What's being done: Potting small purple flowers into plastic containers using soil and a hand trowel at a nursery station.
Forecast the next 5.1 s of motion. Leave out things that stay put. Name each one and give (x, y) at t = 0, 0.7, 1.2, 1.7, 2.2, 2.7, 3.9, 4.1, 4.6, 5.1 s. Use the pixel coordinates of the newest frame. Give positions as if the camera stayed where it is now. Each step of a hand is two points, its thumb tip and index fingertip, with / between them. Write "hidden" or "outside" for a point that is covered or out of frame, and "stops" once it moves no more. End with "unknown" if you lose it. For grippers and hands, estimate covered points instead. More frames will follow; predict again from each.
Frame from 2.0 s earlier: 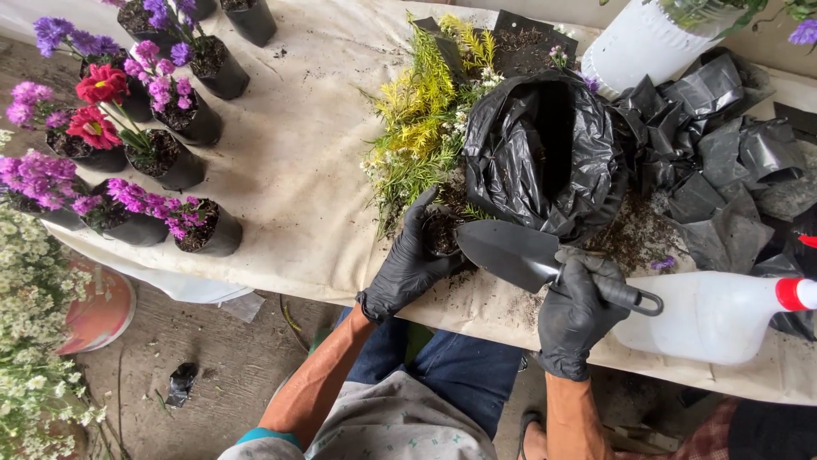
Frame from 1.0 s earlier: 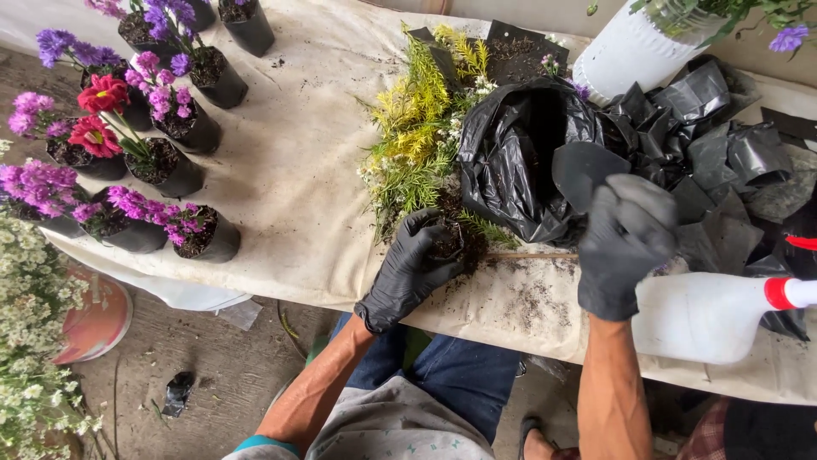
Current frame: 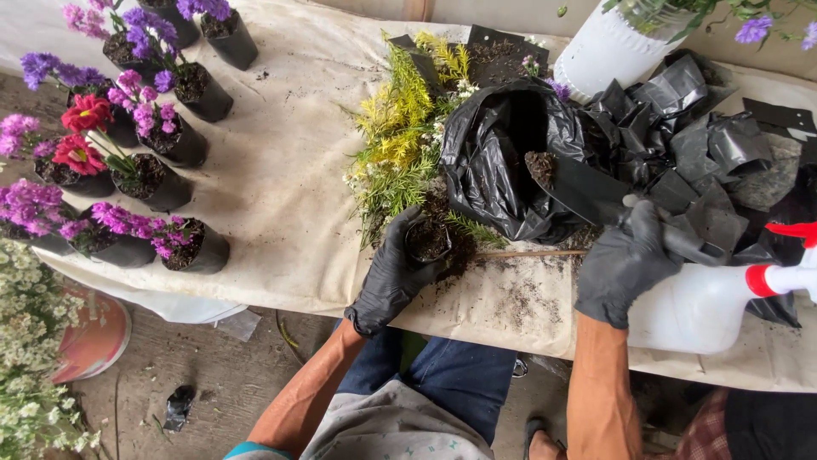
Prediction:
black hand trowel: (619, 208) (524, 253) (510, 257) (527, 266) (516, 269) (515, 268) (579, 201) (594, 208) (586, 246) (517, 273)
left hand: (443, 258)/(416, 201) (446, 263)/(426, 210) (442, 266)/(419, 211) (423, 242)/(420, 208) (414, 237)/(420, 214) (410, 235)/(419, 211) (428, 240)/(427, 206) (433, 238)/(433, 208) (410, 232)/(423, 214) (404, 230)/(423, 219)
right hand: (645, 201)/(654, 216) (522, 230)/(532, 230) (516, 240)/(525, 244) (543, 256)/(548, 260) (546, 264)/(546, 267) (544, 265)/(548, 267) (571, 191)/(581, 193) (599, 192)/(605, 200) (613, 246)/(614, 258) (523, 271)/(534, 276)

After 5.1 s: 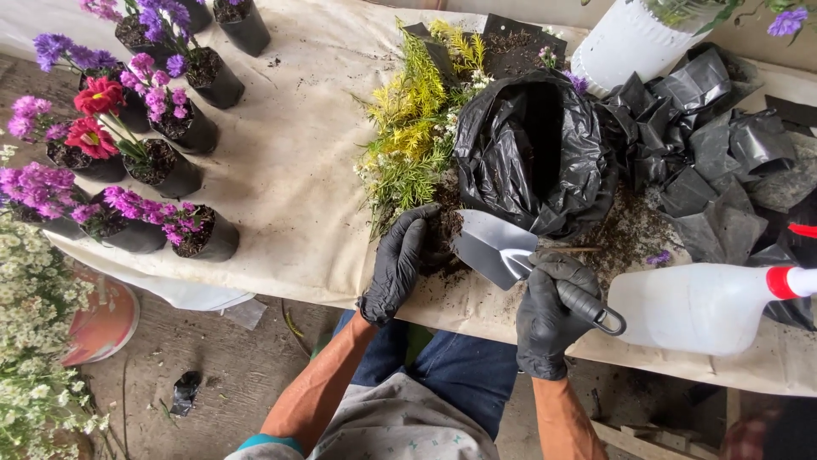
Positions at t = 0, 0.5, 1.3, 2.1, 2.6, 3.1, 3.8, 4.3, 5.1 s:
black hand trowel: (530, 266) (531, 263) (515, 256) (521, 263) (528, 274) (518, 262) (482, 242) stops
thin wooden stick: (559, 249) (559, 249) (559, 249) (559, 249) (559, 249) (559, 249) (559, 249) (532, 250) (549, 281)
left hand: (414, 221)/(433, 210) (416, 217)/(435, 215) (411, 221)/(424, 206) (414, 224)/(427, 209) (418, 226)/(422, 209) (445, 252)/(444, 240) (440, 244)/(435, 227) (426, 250)/(424, 242) (442, 278)/(447, 233)
right hand: (535, 265)/(546, 270) (540, 261)/(550, 268) (534, 255)/(537, 261) (541, 260)/(543, 265) (554, 275)/(561, 281) (501, 265)/(524, 280) (556, 260)/(568, 246) (540, 267)/(539, 253) (546, 294)/(547, 273)

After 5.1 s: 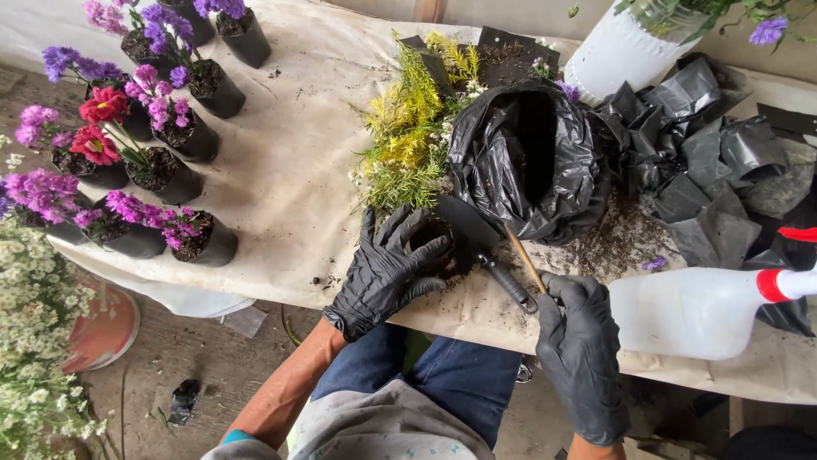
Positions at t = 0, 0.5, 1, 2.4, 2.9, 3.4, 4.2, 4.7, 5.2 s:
thin wooden stick: (530, 266) (470, 250) (453, 261) (476, 203) (462, 205) (460, 206) (454, 210) stops
left hand: (442, 283)/(447, 238) (430, 273)/(416, 219) (432, 272)/(416, 221) (421, 239)/(416, 204) (447, 275)/(418, 199) (462, 257)/(438, 190) stops
right hand: (544, 299)/(545, 278) (478, 267)/(476, 254) (470, 284)/(465, 268) (462, 212)/(468, 205) (447, 216)/(456, 201) (444, 215)/(447, 206) (432, 219)/(437, 205) (430, 209)/(444, 221) (423, 214)/(432, 206)

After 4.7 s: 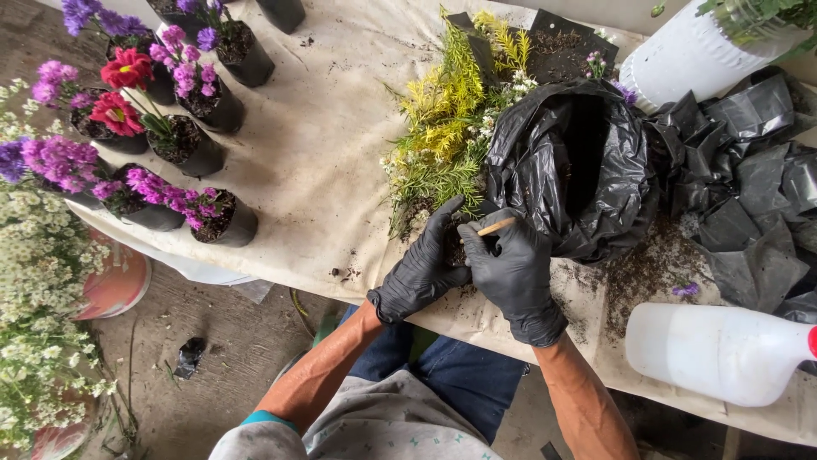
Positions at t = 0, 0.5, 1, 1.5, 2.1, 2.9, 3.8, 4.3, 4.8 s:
thin wooden stick: (489, 230) (491, 229) (492, 227) (493, 229) (520, 231) (525, 264) (530, 271) stops
left hand: (479, 267)/(465, 198) (488, 272)/(468, 195) (489, 270)/(471, 194) (487, 269)/(471, 192) (478, 270)/(462, 191) (451, 79)/(456, 67) (475, 133)/(481, 120) (478, 139)/(488, 115) (513, 179)/(526, 159)
right hand: (464, 219)/(478, 234) (456, 224)/(467, 217) (464, 232)/(476, 229) (455, 231)/(474, 222) (484, 229)/(498, 229) (521, 284)/(537, 251) (530, 147)/(543, 164) (547, 125)/(555, 117) (565, 112)/(561, 115)

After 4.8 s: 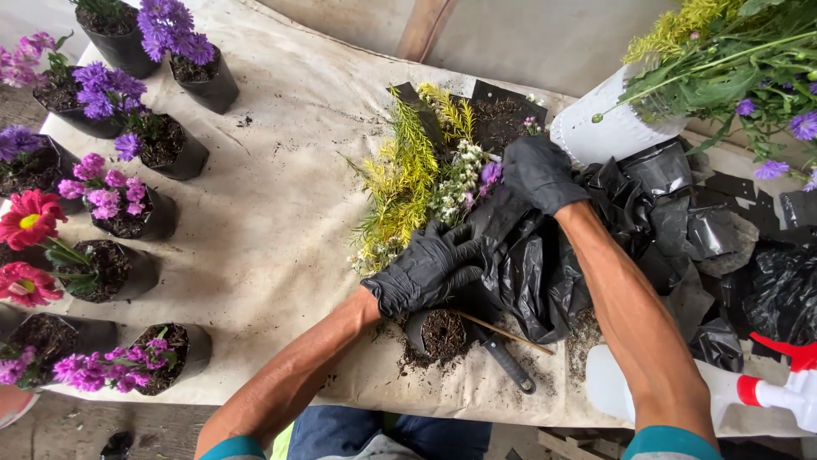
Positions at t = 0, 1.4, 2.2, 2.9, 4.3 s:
purple flower sprig: (490, 175) (456, 167) (499, 215) (395, 391) (439, 373)
left hand: (490, 275)/(496, 249) (486, 262)/(492, 231) (465, 264)/(463, 229) (427, 385)/(411, 376) (425, 376)/(418, 333)
right hand: (510, 174)/(506, 175) (491, 176)/(488, 169) (509, 250)/(511, 259) (427, 420)/(429, 410) (415, 446)/(416, 438)

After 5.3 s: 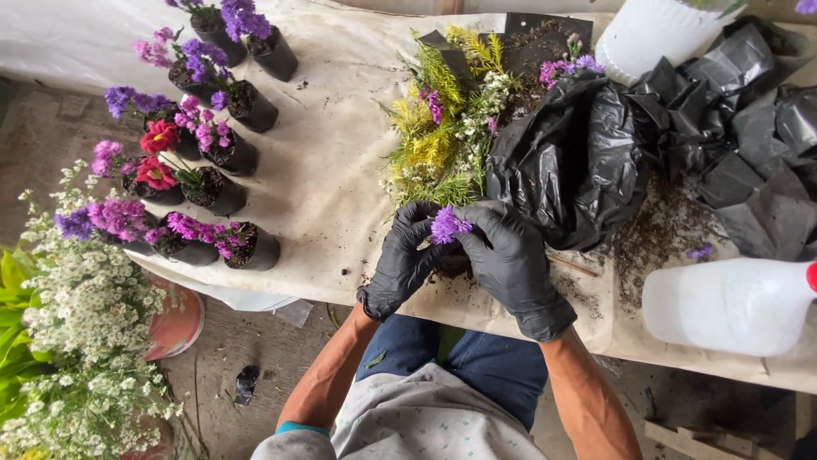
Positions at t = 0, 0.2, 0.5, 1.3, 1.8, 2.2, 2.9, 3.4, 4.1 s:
thin wooden stick: (562, 261) (562, 261) (562, 261) (523, 246) (594, 277) (570, 259) (544, 264) (539, 253) (557, 262)
purple flower sprig: (448, 226) (449, 226) (458, 221) (463, 226) (463, 217) (465, 216) (460, 213) (457, 216) (456, 224)
left hand: (458, 239)/(453, 217) (455, 245)/(444, 208) (448, 233)/(447, 219) (466, 243)/(458, 204) (454, 227)/(455, 206) (456, 229)/(453, 202) (453, 226)/(450, 199) (452, 226)/(448, 198) (444, 241)/(434, 196)
right hand: (450, 229)/(453, 214) (451, 228)/(454, 214) (499, 245)/(503, 226) (521, 260)/(524, 243) (586, 272)/(591, 269) (556, 256)/(564, 247) (531, 254)/(531, 251) (532, 249)/(531, 244) (557, 255)/(560, 250)

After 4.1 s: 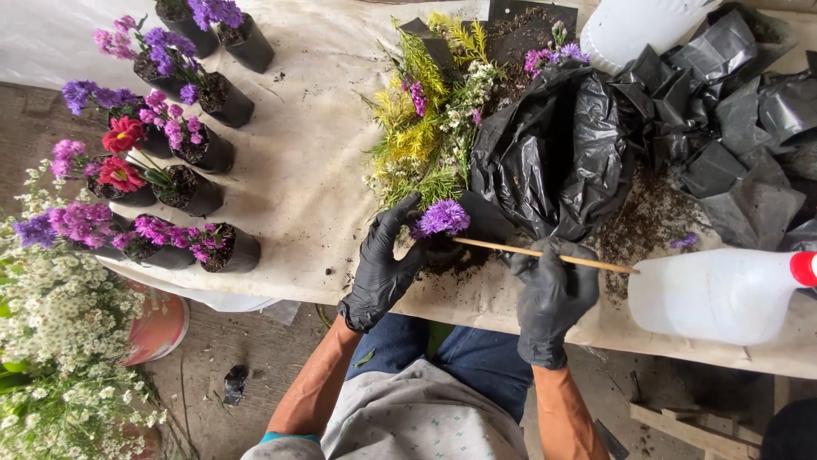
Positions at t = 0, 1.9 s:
small black plastic pot: (440, 250) (250, 184)
purple flower sprig: (442, 220) (219, 165)
left hand: (429, 237)/(418, 191) (268, 170)/(213, 177)

